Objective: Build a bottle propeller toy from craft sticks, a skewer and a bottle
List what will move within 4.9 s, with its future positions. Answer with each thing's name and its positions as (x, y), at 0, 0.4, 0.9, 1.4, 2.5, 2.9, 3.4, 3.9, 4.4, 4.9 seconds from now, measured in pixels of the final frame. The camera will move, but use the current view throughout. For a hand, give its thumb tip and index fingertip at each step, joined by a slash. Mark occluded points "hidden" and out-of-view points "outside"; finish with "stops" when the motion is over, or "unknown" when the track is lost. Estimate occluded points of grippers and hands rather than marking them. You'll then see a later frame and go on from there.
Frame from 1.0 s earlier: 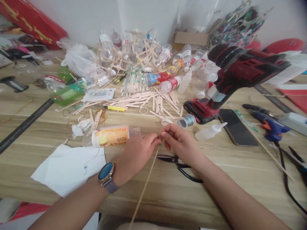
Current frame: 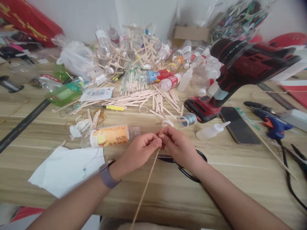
wooden skewer with white bottle cap: (149, 178) (152, 177) (153, 177) (154, 177) (153, 176) (153, 177) (152, 177) (153, 177) (144, 172) (146, 173)
left hand: (163, 139)/(160, 150) (163, 139)/(159, 149) (159, 142)/(159, 146) (158, 146)/(159, 148) (156, 145)/(157, 149) (156, 146)/(157, 149) (157, 146)/(157, 149) (152, 140)/(153, 143) (151, 131)/(151, 142) (154, 133)/(150, 147)
right hand: (161, 134)/(161, 141) (162, 135)/(163, 142) (163, 142)/(163, 149) (163, 141)/(162, 146) (164, 145)/(163, 150) (162, 145)/(160, 148) (162, 144)/(160, 145) (174, 145)/(176, 149) (166, 140)/(167, 147) (165, 139)/(162, 148)

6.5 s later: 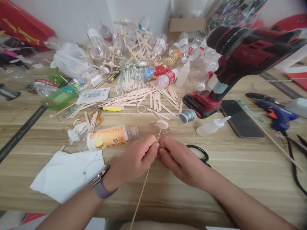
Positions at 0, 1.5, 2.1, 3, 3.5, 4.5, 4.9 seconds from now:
wooden skewer with white bottle cap: (146, 177) (150, 174) (153, 174) (146, 176) stops
thin green thread: (160, 135) (158, 141) (161, 133) (157, 139) (157, 141) stops
left hand: (158, 144)/(151, 155) (149, 143)/(153, 146) (157, 149)/(161, 148) (153, 138)/(158, 142) (156, 142)/(158, 143) (157, 143)/(156, 146) (157, 144)/(156, 147)
right hand: (161, 150)/(166, 159) (162, 139)/(161, 133) (166, 143)/(156, 135) (163, 143)/(155, 134) (161, 144)/(153, 135) (160, 143)/(155, 134) (160, 143)/(155, 133)

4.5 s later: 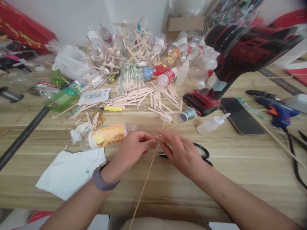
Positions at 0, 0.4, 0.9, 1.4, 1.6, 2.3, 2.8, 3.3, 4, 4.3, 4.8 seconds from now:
right hand: (161, 141)/(156, 132) (161, 141)/(156, 131) (160, 141)/(154, 134) (157, 146)/(159, 148) (160, 143)/(159, 147) (160, 140)/(156, 140) (161, 141)/(160, 145) (160, 142)/(159, 146) (159, 143)/(158, 146) (160, 142)/(158, 147) (161, 143)/(159, 144)

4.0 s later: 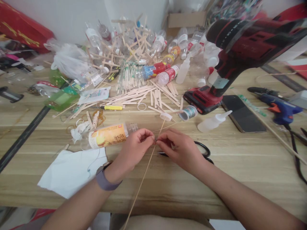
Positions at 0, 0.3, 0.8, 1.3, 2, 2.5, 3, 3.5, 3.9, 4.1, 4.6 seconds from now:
wooden skewer with white bottle cap: (145, 174) (144, 174) (146, 170) (145, 170) (147, 170) (146, 170) (146, 168) (145, 168) (144, 170) (146, 170) (157, 166)
left hand: (155, 138)/(154, 141) (154, 138)/(154, 140) (155, 138)/(154, 140) (155, 138)/(155, 140) (156, 138)/(155, 140) (155, 138)/(154, 140) (155, 138)/(154, 140) (154, 137)/(154, 139) (153, 132)/(154, 135) (154, 132)/(154, 136) (156, 132)/(155, 138)
right hand: (160, 141)/(158, 145) (160, 141)/(158, 145) (162, 141)/(160, 143) (161, 142)/(161, 146) (160, 143)/(160, 147) (160, 141)/(161, 147) (159, 142)/(161, 143) (162, 140)/(163, 144) (169, 139)/(170, 142) (166, 139)/(168, 142) (164, 135)/(166, 138)

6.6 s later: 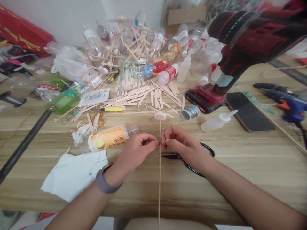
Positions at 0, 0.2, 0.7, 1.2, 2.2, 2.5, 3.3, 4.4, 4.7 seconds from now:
wooden skewer with white bottle cap: (160, 172) (159, 172) (159, 171) (157, 171) (153, 171) (152, 172) (159, 172) (161, 174) (162, 174)
right hand: (163, 141)/(169, 143) (165, 138)/(170, 141) (162, 140)/(165, 143) (158, 144)/(161, 145) (159, 141)/(160, 144) (161, 140)/(159, 144) (165, 143)/(165, 147) stops

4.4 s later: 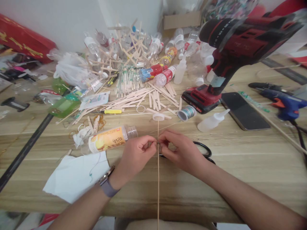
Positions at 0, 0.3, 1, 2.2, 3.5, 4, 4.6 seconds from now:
wooden skewer with white bottle cap: (158, 172) (160, 173) (147, 173) (146, 172) (158, 172) (158, 171) (155, 173)
left hand: (154, 145)/(158, 148) (155, 143)/(157, 146) (157, 140)/(160, 142) (157, 141)/(160, 143) (158, 144)/(161, 146) (158, 145)/(160, 148) (159, 144)/(159, 147)
right hand: (164, 146)/(163, 150) (162, 144)/(162, 148) (162, 143)/(162, 146) (160, 140)/(163, 144) (160, 146)/(164, 153) stops

